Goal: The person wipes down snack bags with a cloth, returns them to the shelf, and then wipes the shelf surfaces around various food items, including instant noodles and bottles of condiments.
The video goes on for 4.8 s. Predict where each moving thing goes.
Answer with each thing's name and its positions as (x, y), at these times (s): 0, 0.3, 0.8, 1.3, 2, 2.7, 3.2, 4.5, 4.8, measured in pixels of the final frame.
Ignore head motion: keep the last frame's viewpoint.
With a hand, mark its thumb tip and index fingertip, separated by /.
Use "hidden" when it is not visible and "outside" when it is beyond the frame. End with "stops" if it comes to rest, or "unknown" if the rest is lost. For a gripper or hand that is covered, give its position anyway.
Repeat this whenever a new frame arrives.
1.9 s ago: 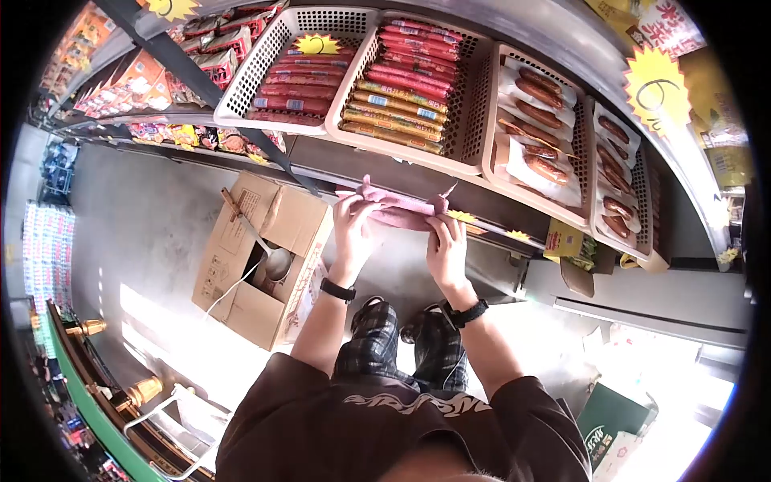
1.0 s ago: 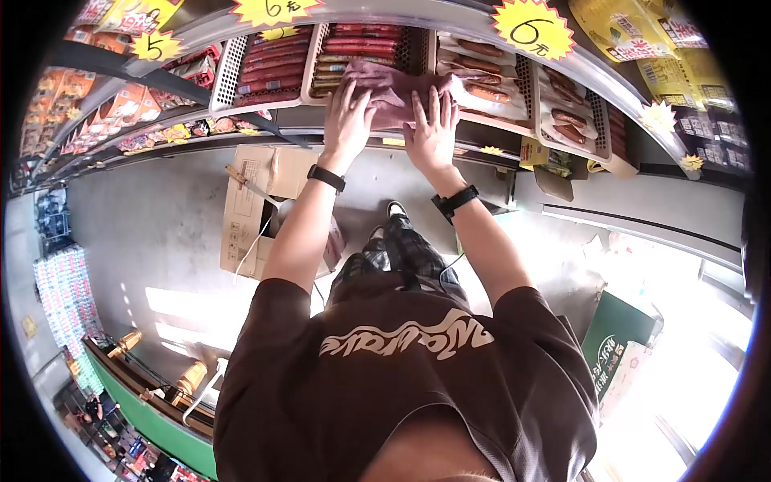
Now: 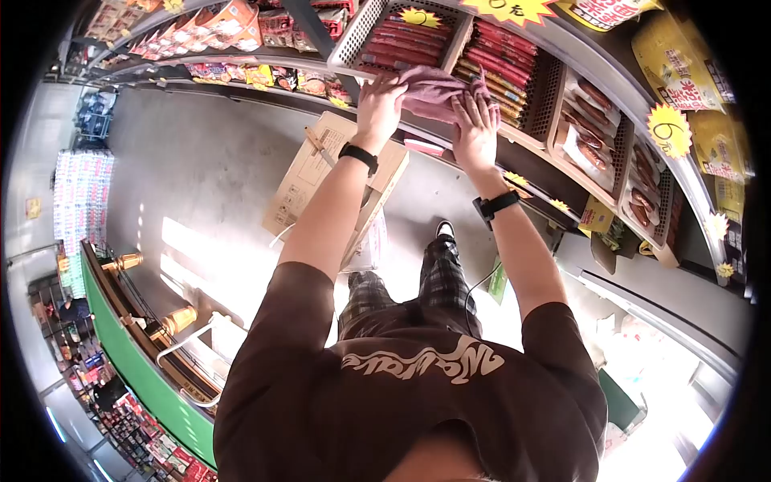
pink cleaning cloth: (434, 93) (421, 93) (393, 93) (323, 115) (210, 154) (236, 101) (270, 88) (291, 78) (292, 78)
left hand: (400, 91)/(404, 81) (388, 81)/(391, 78) (362, 94)/(369, 89) (294, 116)/(300, 106) (196, 154)/(196, 147) (225, 99)/(227, 94) (257, 90)/(258, 86) (281, 78)/(283, 73) (284, 80)/(287, 72)
right hand: (457, 117)/(454, 95) (451, 116)/(444, 88) (433, 94)/(420, 78) (363, 120)/(354, 106) (230, 165)/(224, 156) (249, 109)/(248, 102) (284, 97)/(283, 89) (308, 77)/(306, 64) (309, 78)/(308, 66)

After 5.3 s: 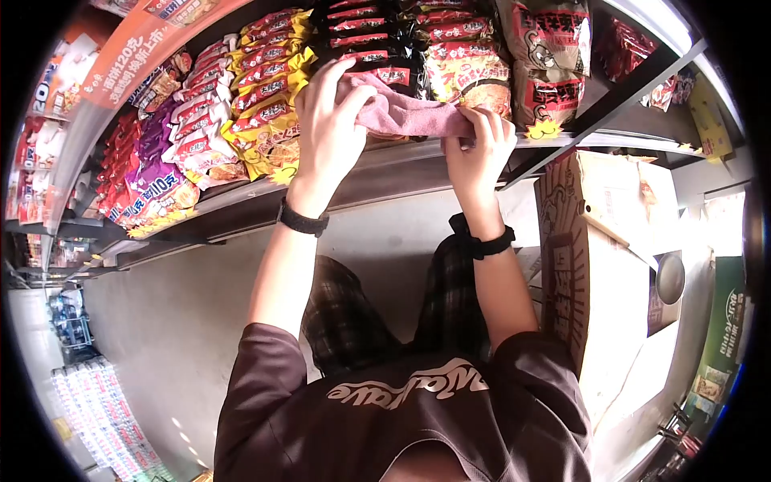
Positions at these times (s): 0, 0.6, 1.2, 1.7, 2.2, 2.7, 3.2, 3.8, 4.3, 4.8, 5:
pink cleaning cloth: (407, 114) (324, 79) (411, 64) (435, 79) (380, 88) (354, 99) (394, 94) (412, 87) (393, 77) (413, 77) (387, 76)
left hand: (352, 112)/(372, 86) (277, 106)/(278, 78) (377, 134)/(373, 111) (368, 98)/(340, 56) (347, 78)/(337, 69) (307, 90)/(307, 81) (344, 111)/(353, 91) (338, 92)/(325, 60) (322, 88)/(321, 66) (349, 115)/(322, 64) (326, 101)/(318, 68)
right hand: (453, 132)/(460, 107) (331, 89)/(334, 55) (455, 60)/(462, 46) (443, 41)/(455, 41) (412, 59)/(423, 63) (358, 94)/(367, 88) (361, 102)/(371, 77) (384, 99)/(386, 82) (341, 82)/(351, 61) (370, 73)/(377, 54) (343, 87)/(341, 72)

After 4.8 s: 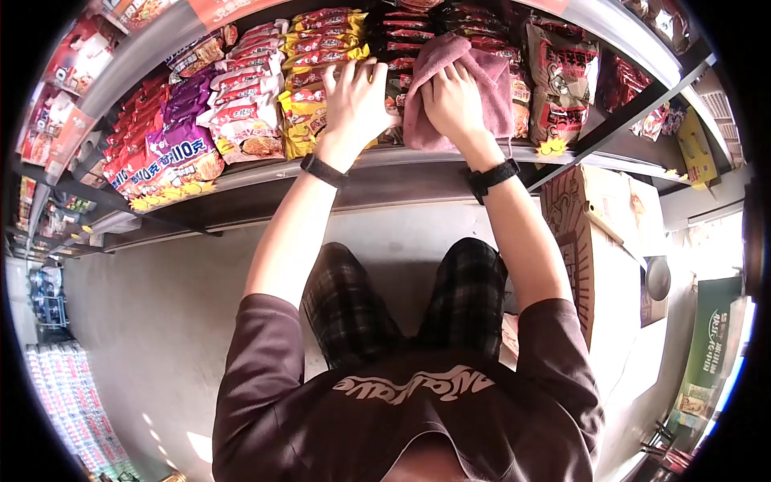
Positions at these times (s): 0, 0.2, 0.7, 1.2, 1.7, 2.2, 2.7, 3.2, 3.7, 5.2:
pink cleaning cloth: (458, 87) (437, 82) (360, 90) (339, 89) (366, 97) (361, 95) (490, 117) (435, 115) (406, 114) (331, 97)
left hand: (395, 111)/(383, 61) (376, 95)/(378, 64) (306, 118)/(284, 75) (299, 116)/(291, 76) (311, 123)/(290, 88) (313, 125)/(285, 85) (343, 144)/(331, 92) (343, 133)/(336, 89) (337, 132)/(310, 82) (264, 136)/(250, 76)
right hand: (423, 77)/(430, 62) (398, 84)/(397, 71) (327, 94)/(324, 84) (294, 103)/(302, 85) (336, 101)/(347, 79) (354, 93)/(349, 79) (490, 116)/(485, 105) (407, 117)/(417, 93) (427, 96)/(413, 88) (316, 101)/(315, 82)

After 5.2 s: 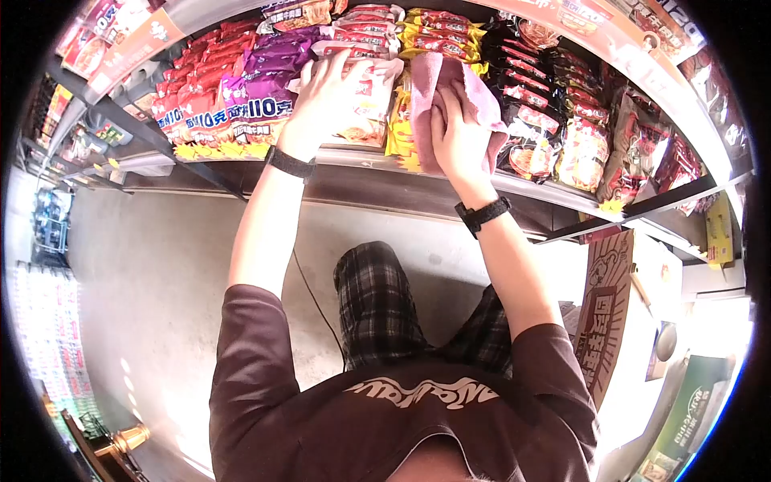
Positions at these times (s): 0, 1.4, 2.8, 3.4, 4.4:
pink cleaning cloth: (453, 106) (412, 97) (379, 96) (457, 87) (449, 100)
left hand: (363, 119)/(370, 53) (329, 108)/(313, 55) (331, 107)/(312, 70) (336, 108)/(316, 68) (325, 112)/(303, 53)
right hand: (437, 104)/(442, 85) (389, 75)/(393, 68) (369, 81)/(381, 61) (465, 61)/(467, 54) (421, 86)/(423, 71)

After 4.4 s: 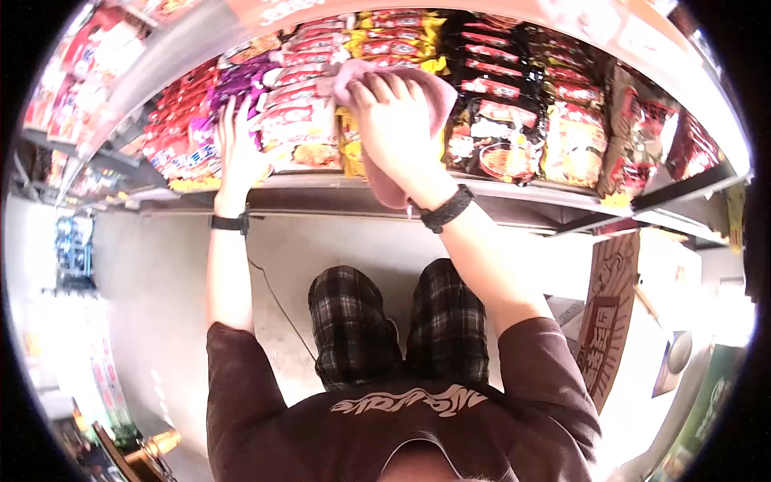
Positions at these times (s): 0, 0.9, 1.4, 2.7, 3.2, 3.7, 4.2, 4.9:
pink cleaning cloth: (395, 111) (423, 102) (244, 130) (231, 124) (228, 129) (179, 139) (201, 130) (219, 112)
left hand: (284, 141)/(246, 91) (245, 166)/(210, 122) (234, 160)/(208, 123) (227, 161)/(199, 130) (194, 157)/(164, 141) (206, 153)/(166, 144) (205, 156)/(168, 142) (203, 161)/(177, 148)
right hand: (361, 102)/(361, 85) (451, 60)/(454, 53) (229, 102)/(251, 78) (208, 129)/(212, 107) (204, 102)/(217, 89) (157, 153)/(157, 131) (187, 140)/(197, 128) (214, 77)/(220, 60)

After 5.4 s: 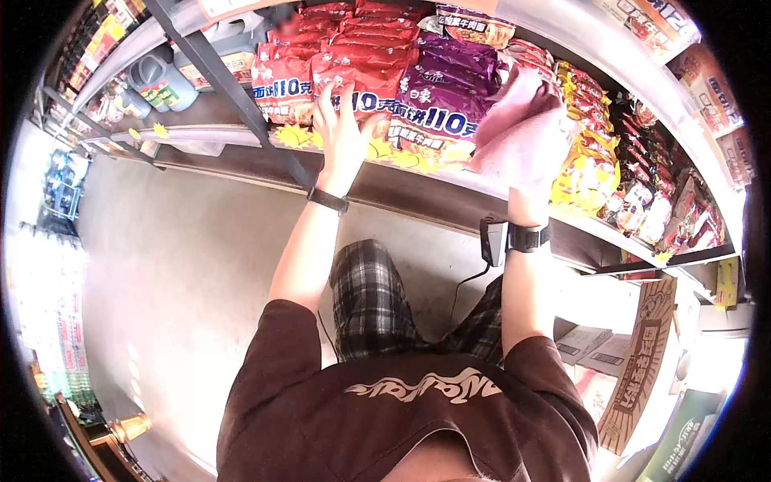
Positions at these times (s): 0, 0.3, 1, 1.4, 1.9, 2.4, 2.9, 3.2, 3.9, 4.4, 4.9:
pink cleaning cloth: (520, 127) (535, 131) (521, 136) (516, 133) (516, 135) (516, 133) (517, 134) (517, 133) (475, 84) (450, 106) (418, 106)
left hand: (383, 112)/(352, 81) (381, 111)/(353, 77) (379, 122)/(331, 81) (359, 120)/(305, 83) (306, 91)/(294, 68) (310, 80)/(305, 64) (303, 67)/(294, 53) (341, 72)/(335, 48) (445, 123)/(441, 75) (428, 102)/(412, 76) (368, 90)/(369, 72)
right hand: (548, 116)/(548, 101) (584, 125)/(571, 99) (549, 120)/(558, 100) (543, 119)/(550, 100) (546, 116)/(552, 102) (546, 114)/(547, 95) (542, 115)/(548, 96) (545, 114)/(549, 96) (461, 96)/(464, 72) (438, 86)/(439, 64) (402, 99)/(414, 66)

